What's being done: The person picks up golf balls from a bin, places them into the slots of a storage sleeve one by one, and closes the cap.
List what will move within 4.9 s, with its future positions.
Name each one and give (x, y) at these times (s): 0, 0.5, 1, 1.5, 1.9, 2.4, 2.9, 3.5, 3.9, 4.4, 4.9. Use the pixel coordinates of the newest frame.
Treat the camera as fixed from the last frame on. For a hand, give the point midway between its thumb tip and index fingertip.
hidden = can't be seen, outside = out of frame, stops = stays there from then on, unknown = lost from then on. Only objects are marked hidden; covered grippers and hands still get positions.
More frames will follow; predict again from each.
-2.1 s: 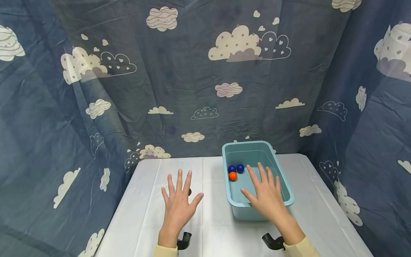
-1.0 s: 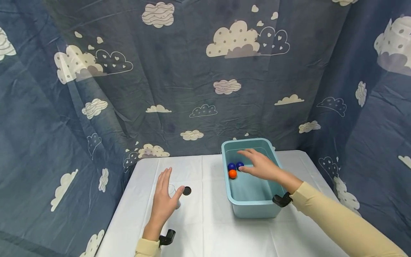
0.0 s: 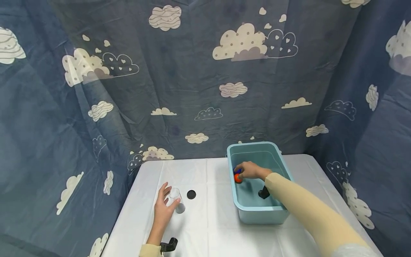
orange golf ball: (238, 178) (238, 178) (239, 181) (241, 184) (243, 185) (246, 183) (246, 177) (241, 173) (232, 174) (220, 183) (211, 189)
clear plastic tube: (177, 200) (177, 200) (179, 200) (179, 201) (180, 203) (186, 199) (190, 194) (196, 193) (200, 193) (205, 195) (204, 198)
left hand: (180, 189) (182, 192) (187, 194) (186, 197) (188, 197) (195, 195) (200, 191) (205, 190) (208, 190) (214, 192) (216, 194)
right hand: (242, 174) (243, 177) (244, 180) (245, 183) (247, 185) (249, 184) (250, 178) (245, 174) (237, 174) (225, 182) (220, 186)

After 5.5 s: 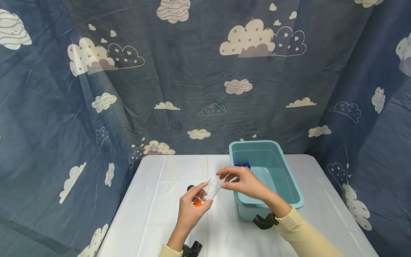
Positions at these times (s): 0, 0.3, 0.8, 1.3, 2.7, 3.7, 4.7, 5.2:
clear plastic tube: (206, 193) (206, 192) (203, 190) (204, 190) (199, 188) stops
left hand: (216, 191) (216, 189) (211, 185) (210, 184) (206, 186) stops
right hand: (225, 180) (228, 173) (235, 161) (241, 153) (252, 165) (250, 172) stops

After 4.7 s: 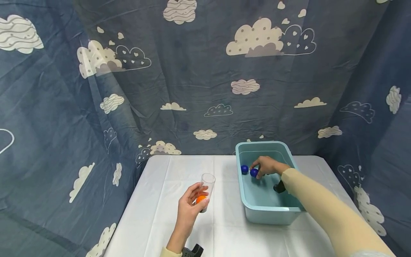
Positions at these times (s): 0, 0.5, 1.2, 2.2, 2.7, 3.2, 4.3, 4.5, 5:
orange golf ball: (202, 199) (202, 200) (203, 200) (207, 201) (209, 204) stops
blue golf ball: (254, 173) (253, 171) (253, 168) (241, 173) (232, 178) (227, 180) (215, 198) stops
clear plastic tube: (205, 192) (206, 192) (208, 192) (212, 193) (213, 196) stops
left hand: (212, 190) (213, 190) (214, 190) (219, 191) (220, 194) stops
right hand: (259, 173) (257, 172) (256, 169) (246, 174) (236, 177) (231, 179) (233, 173) (236, 165) (241, 152)

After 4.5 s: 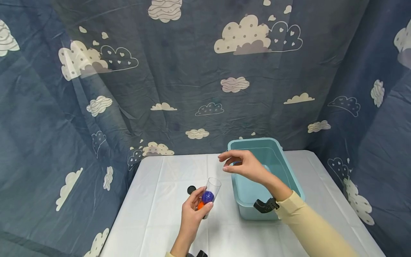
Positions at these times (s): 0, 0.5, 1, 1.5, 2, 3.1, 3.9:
right hand: (227, 163) (232, 150) (239, 152) (244, 162) (245, 168) (245, 172) (247, 164)

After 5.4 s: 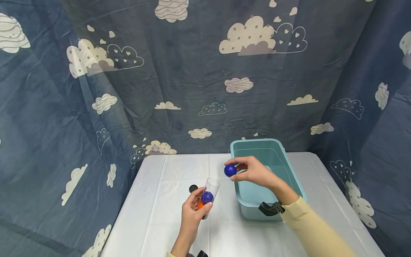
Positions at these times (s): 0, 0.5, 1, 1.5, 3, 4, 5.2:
orange golf ball: (202, 206) (202, 207) (200, 208) (188, 210) (171, 213) (173, 213) (179, 212)
blue golf ball: (207, 198) (207, 199) (205, 201) (192, 202) (174, 205) (176, 205) (183, 204)
blue golf ball: (230, 171) (218, 179) (209, 191) (195, 192) (177, 196) (179, 195) (185, 195)
clear plastic tube: (207, 197) (207, 198) (205, 200) (192, 202) (174, 205) (176, 205) (183, 204)
black round cap: (193, 189) (193, 189) (193, 189) hidden (193, 189) (194, 191) (201, 185)
left hand: (215, 194) (215, 195) (212, 197) (199, 198) (182, 201) (184, 201) (191, 200)
right hand: (233, 171) (221, 180) (217, 183) (203, 181) (199, 186) (200, 190) (206, 185)

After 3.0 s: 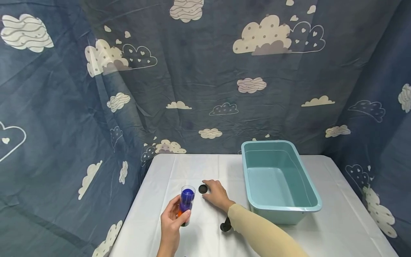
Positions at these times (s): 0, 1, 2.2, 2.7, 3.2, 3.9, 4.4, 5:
orange golf ball: (182, 213) (184, 212) (190, 212) (196, 211) (201, 212) (204, 213) (204, 217) (205, 217)
blue golf ball: (185, 205) (187, 204) (193, 204) (201, 203) (207, 205) (210, 207) (212, 210) (211, 210)
blue golf ball: (187, 196) (190, 195) (196, 195) (204, 194) (211, 196) (215, 199) (217, 204) (216, 203)
clear plastic tube: (185, 205) (187, 204) (193, 204) (201, 203) (207, 204) (210, 206) (212, 209) (211, 210)
black round cap: (203, 189) (204, 191) (211, 186) (219, 189) (223, 186) (221, 192) (223, 197) (221, 197)
left hand: (192, 201) (195, 201) (202, 200) (209, 200) (215, 201) (220, 204) stops
right hand: (209, 187) (209, 190) (216, 185) (223, 189) (227, 185) (223, 195) (225, 199) (223, 201)

